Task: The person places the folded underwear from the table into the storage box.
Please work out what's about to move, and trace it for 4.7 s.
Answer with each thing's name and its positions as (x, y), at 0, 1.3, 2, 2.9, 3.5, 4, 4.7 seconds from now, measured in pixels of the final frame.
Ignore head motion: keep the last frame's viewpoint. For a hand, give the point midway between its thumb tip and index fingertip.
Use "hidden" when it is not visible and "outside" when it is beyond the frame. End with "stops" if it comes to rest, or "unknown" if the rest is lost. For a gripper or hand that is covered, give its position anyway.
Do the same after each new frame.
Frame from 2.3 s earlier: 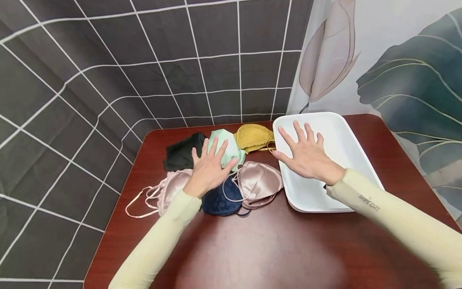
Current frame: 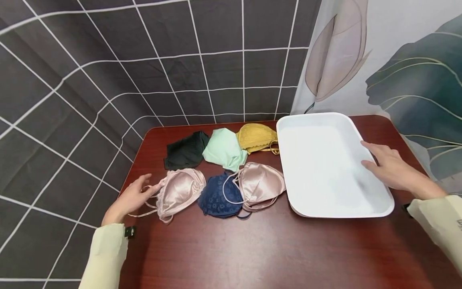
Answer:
light pink satin bra: (180, 190) (180, 190) (183, 184) (183, 184) (183, 183) (176, 175) (203, 148)
left hand: (156, 181) (172, 185) (173, 183) (175, 184) (172, 181) (164, 176) (187, 149)
right hand: (367, 152) (378, 162) stops

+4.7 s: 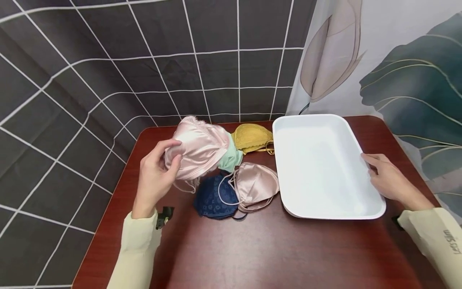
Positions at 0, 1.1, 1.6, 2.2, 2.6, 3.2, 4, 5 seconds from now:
light pink satin bra: (198, 149) (361, 148) (333, 171) (317, 187) (325, 194) (321, 194) stops
left hand: (182, 149) (335, 151) (331, 166) (316, 179) (323, 190) (298, 172) (243, 181) (204, 184)

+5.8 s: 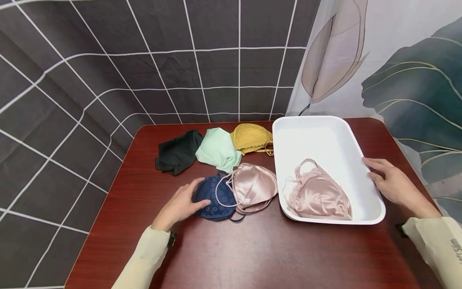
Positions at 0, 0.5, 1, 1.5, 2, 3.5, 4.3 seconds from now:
navy blue lace bra: (214, 198) (217, 200) (217, 199) (213, 198) (204, 196) (192, 178) (231, 174)
left hand: (209, 192) (211, 191) (212, 190) (206, 191) (196, 191) (175, 180) (204, 165)

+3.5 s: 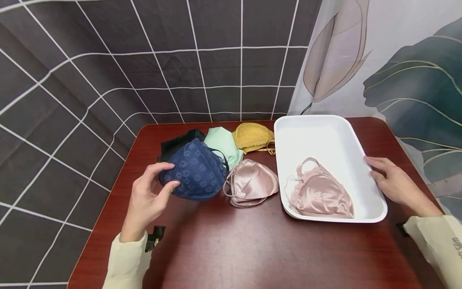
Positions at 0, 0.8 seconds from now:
navy blue lace bra: (196, 170) (228, 156)
left hand: (177, 177) (207, 162)

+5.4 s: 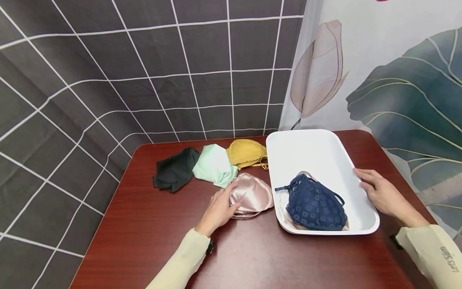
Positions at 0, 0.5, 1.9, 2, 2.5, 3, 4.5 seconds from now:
rose satin bra with thin straps: (250, 194) (251, 193) (331, 188) (328, 194) (326, 202) stops
left hand: (242, 195) (243, 192) (322, 196) (325, 198) (312, 199) (290, 186) (174, 170)

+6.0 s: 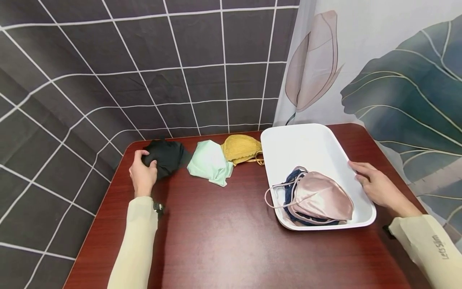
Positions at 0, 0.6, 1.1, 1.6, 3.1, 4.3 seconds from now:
black folded underwear: (165, 157) (165, 135) (213, 129) (269, 134) (291, 155) (291, 153)
left hand: (151, 156) (159, 137) (206, 132) (262, 135) (293, 153) (271, 145)

